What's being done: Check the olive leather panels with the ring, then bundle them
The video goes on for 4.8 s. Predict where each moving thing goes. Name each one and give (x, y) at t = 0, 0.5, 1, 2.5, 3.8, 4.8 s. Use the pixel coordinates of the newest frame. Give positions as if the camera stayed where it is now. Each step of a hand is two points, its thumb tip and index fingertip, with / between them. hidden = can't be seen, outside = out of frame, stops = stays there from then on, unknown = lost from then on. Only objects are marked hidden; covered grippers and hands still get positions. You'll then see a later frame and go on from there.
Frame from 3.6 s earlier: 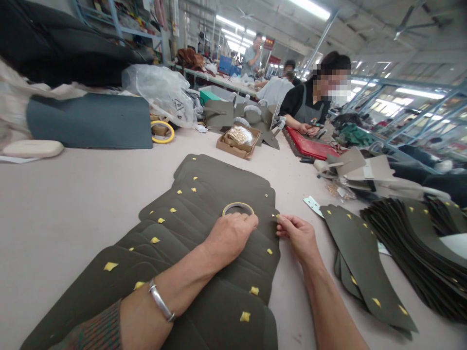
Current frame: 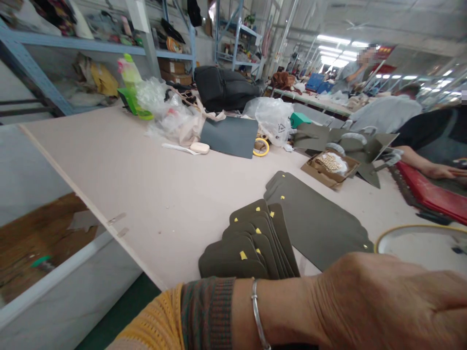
thin yellow tape ring: hidden hidden (229, 182) (217, 193) stops
thick bundle of olive leather panels: (248, 255) hidden hidden outside (319, 322) (327, 335)

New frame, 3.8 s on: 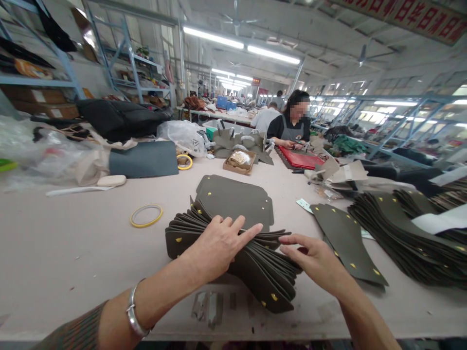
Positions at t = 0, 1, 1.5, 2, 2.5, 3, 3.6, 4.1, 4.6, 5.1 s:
thick bundle of olive leather panels: (235, 255) (240, 259) (238, 252) (229, 248) (227, 249) (229, 252) (238, 250) (238, 254) (235, 247) (233, 253)
left hand: (231, 249)/(259, 227) (236, 256)/(247, 235) (236, 255)/(244, 235) (237, 249)/(250, 228) (239, 248)/(254, 231) (238, 249)/(250, 237) (237, 250)/(243, 241) (231, 260)/(243, 232) (229, 256)/(230, 255) (232, 256)/(233, 249)
right hand: (282, 247)/(277, 244) (309, 245)/(298, 227) (265, 250)/(259, 230) (210, 221)/(214, 224) (210, 217)/(219, 229) (211, 216)/(218, 222) (217, 208)/(231, 219) (223, 217)/(227, 225) (230, 217)/(220, 203) (222, 222)/(212, 215)

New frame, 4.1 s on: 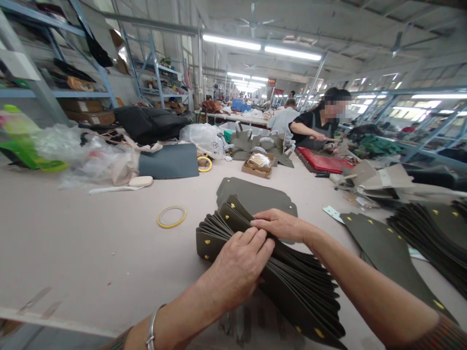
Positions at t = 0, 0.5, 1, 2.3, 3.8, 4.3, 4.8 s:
thick bundle of olive leather panels: (270, 266) (266, 259) (266, 265) (270, 264) (337, 315) (431, 268) outside
left hand: (263, 272)/(275, 243) (261, 268)/(261, 267) (264, 268)/(264, 261) (267, 272)/(271, 241) unknown
right hand: (252, 224)/(255, 233) (258, 224)/(247, 209) (252, 229)/(240, 221) (258, 222)/(257, 244) outside unknown

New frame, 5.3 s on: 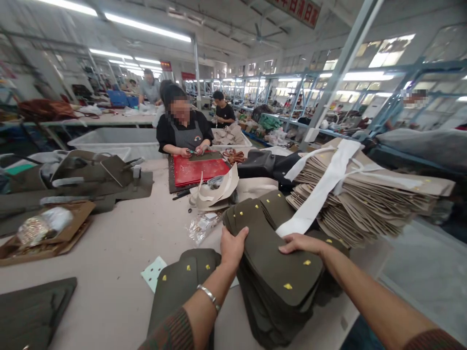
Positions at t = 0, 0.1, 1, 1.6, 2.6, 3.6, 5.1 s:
small stack of narrow olive leather panels: (181, 292) (181, 292) (185, 317) (191, 344) (201, 349) (178, 325) (284, 237)
left hand: (244, 227)/(235, 221) (245, 228)/(235, 223) (210, 260)/(201, 249) (172, 318)/(162, 304) outside/(182, 337) outside (257, 216)/(247, 208)
right hand: (280, 252)/(277, 251) (279, 251)/(274, 250) (267, 258)/(266, 244) (208, 338)/(224, 309) (203, 342)/(210, 319) unknown

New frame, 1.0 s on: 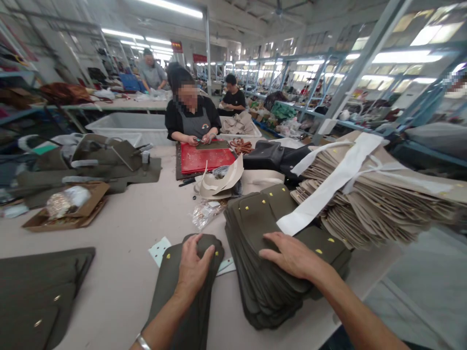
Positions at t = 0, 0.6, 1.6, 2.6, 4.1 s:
small stack of narrow olive leather panels: (186, 292) (191, 313) (199, 319) (180, 297) (284, 232)
left hand: (210, 246)/(203, 235) (174, 291)/(167, 278) (180, 329)/(180, 309) outside/(133, 336) (258, 210)/(249, 201)
right hand: (264, 251)/(265, 237) (204, 312)/(221, 290) (198, 315)/(208, 297) unknown

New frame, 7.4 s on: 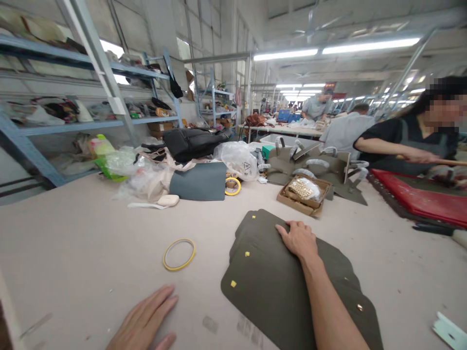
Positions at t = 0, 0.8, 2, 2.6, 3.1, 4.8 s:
thin yellow tape ring: (180, 255) (180, 255) (182, 252) outside outside outside
spread of wide olive leather panels: (296, 282) (254, 349) outside stops
right hand: (278, 225)/(287, 223) (261, 251)/(270, 241) outside/(391, 349) outside unknown

